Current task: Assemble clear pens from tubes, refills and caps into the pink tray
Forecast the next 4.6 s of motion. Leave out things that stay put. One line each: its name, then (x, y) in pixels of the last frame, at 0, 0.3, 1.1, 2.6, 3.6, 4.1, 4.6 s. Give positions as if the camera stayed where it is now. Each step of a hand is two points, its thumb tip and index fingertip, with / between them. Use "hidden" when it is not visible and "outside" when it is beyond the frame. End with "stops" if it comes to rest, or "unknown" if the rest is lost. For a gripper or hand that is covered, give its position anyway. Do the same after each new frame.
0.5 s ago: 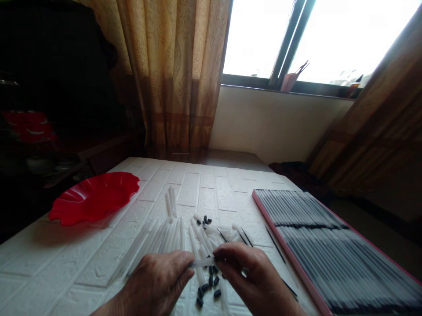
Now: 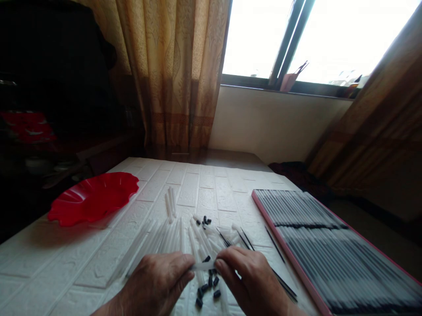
clear pen tube with refill: (196, 266) (195, 264) (196, 264) (197, 267) (193, 268) (194, 255) (176, 252)
left hand: (193, 272)/(196, 271) (192, 271)/(195, 271) (192, 272)/(195, 271) (193, 275)/(195, 275) (192, 273)/(198, 268) (182, 245)/(182, 241) (180, 241)/(184, 252)
right hand: (218, 258)/(218, 275) (218, 259)/(216, 266) (217, 261)/(218, 273) (217, 261)/(225, 282) (215, 274)/(221, 286) (223, 277)/(224, 288) outside

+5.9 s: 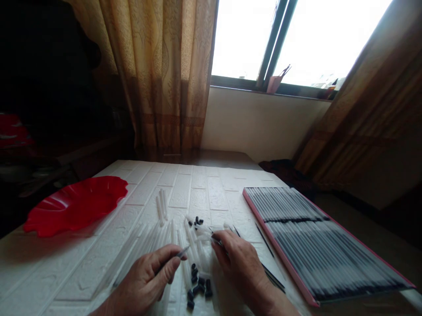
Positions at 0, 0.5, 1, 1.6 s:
clear pen tube with refill: (165, 265) (167, 269) (175, 273) (186, 277)
clear pen cap: (215, 240) (204, 256) (196, 265) (192, 275)
left hand: (182, 259)/(187, 268) (180, 268)/(190, 264) (182, 274)/(190, 271) (180, 281)/(183, 288)
right hand: (215, 245)/(211, 245) (209, 257)/(202, 259) (203, 264)/(195, 267) (198, 276)/(196, 288)

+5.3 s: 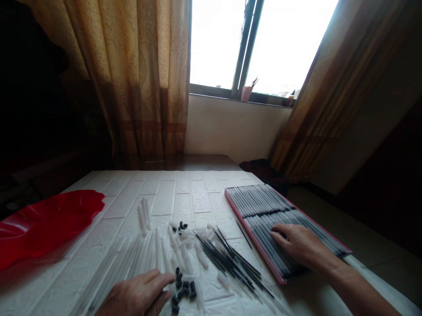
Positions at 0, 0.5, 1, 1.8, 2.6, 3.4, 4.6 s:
clear pen tube: hidden hidden hidden hidden hidden (148, 259) (153, 267)
right hand: (272, 231)/(270, 236) (276, 233)/(274, 239) (247, 221)/(243, 223) (172, 282)/(176, 280) (189, 263)/(185, 264) (207, 226)/(204, 232) (215, 224)/(205, 221)

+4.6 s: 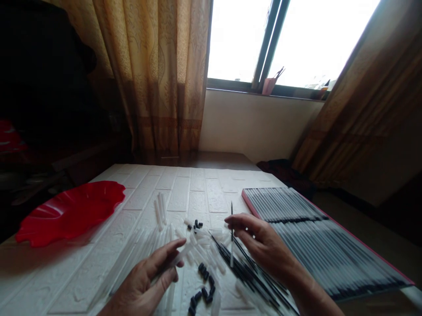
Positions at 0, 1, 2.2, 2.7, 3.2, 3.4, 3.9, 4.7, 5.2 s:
clear pen tube: (170, 264) (166, 287) (171, 279) (173, 284) (172, 285) (172, 285) (171, 285) (180, 272) (182, 273)
black ink refill: (232, 234) (214, 268) hidden hidden hidden hidden hidden hidden hidden
black end plug: hidden hidden hidden (194, 272) (192, 271) (193, 270) (191, 272) (200, 258) (201, 262)
left hand: (177, 270)/(186, 243) (172, 283)/(176, 294) (182, 277)/(173, 300) (184, 284)/(180, 301) (184, 283)/(178, 301) (184, 284)/(177, 302) (185, 284)/(175, 303) (181, 271)/(181, 292) (184, 277)/(182, 293)
right hand: (234, 226)/(223, 222) (199, 275)/(186, 279) (204, 298)/(192, 298) (200, 277)/(192, 278) (201, 272)/(192, 277) (201, 270)/(192, 277) (197, 271)/(188, 279) (202, 256)/(198, 263) (202, 259)/(201, 264)

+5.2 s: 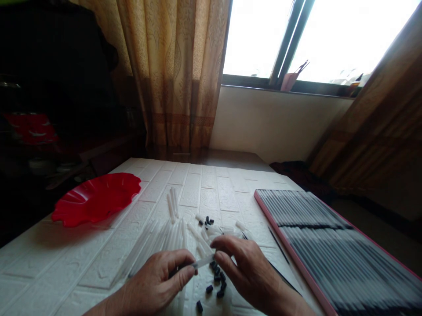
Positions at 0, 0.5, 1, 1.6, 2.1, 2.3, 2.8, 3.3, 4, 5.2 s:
clear pen tube: (195, 264) (195, 265) (194, 263) (194, 261) (196, 268) (196, 269) (194, 264) (186, 260) (185, 237) (178, 242)
left hand: (197, 268)/(195, 283) (196, 270)/(193, 286) (196, 266)/(194, 282) (197, 266)/(195, 281) (199, 273)/(198, 288) (199, 274)/(197, 287) (200, 267)/(198, 283) (193, 265)/(199, 263) (180, 235)/(184, 235) (183, 238)/(188, 252)
right hand: (215, 253)/(214, 258) (215, 251)/(221, 267) (221, 253)/(217, 259) (216, 254)/(212, 254) (215, 257)/(232, 276) (214, 254)/(233, 279) (217, 253)/(218, 264) (215, 245)/(217, 258) (214, 251)/(215, 257) (222, 242)/(213, 241)

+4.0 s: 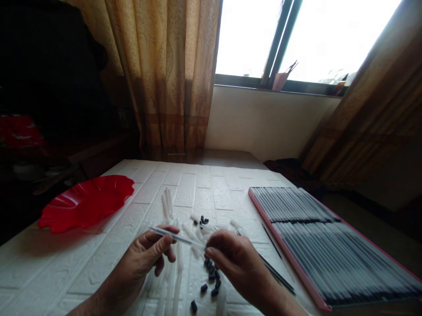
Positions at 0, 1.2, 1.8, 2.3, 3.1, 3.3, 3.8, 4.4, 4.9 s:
clear pen tube: (178, 238) (171, 243) (173, 247) (173, 257) (177, 265) (177, 266) (177, 269) (177, 266) (180, 265)
clear pen cap: hidden hidden hidden (217, 238) (213, 248) (212, 251) (215, 254) (214, 244) (206, 254)
left hand: (172, 236)/(178, 236) (176, 239)/(182, 253) (181, 243)/(184, 258) (190, 257)/(192, 267) (192, 267)/(191, 285) stops
right hand: (208, 251)/(209, 257) (217, 241)/(208, 241) (211, 251)/(206, 247) (217, 241)/(213, 242) (214, 252)/(210, 252) (213, 253)/(207, 254) (215, 261)/(206, 261) (210, 249)/(217, 244) (207, 260)/(210, 258)

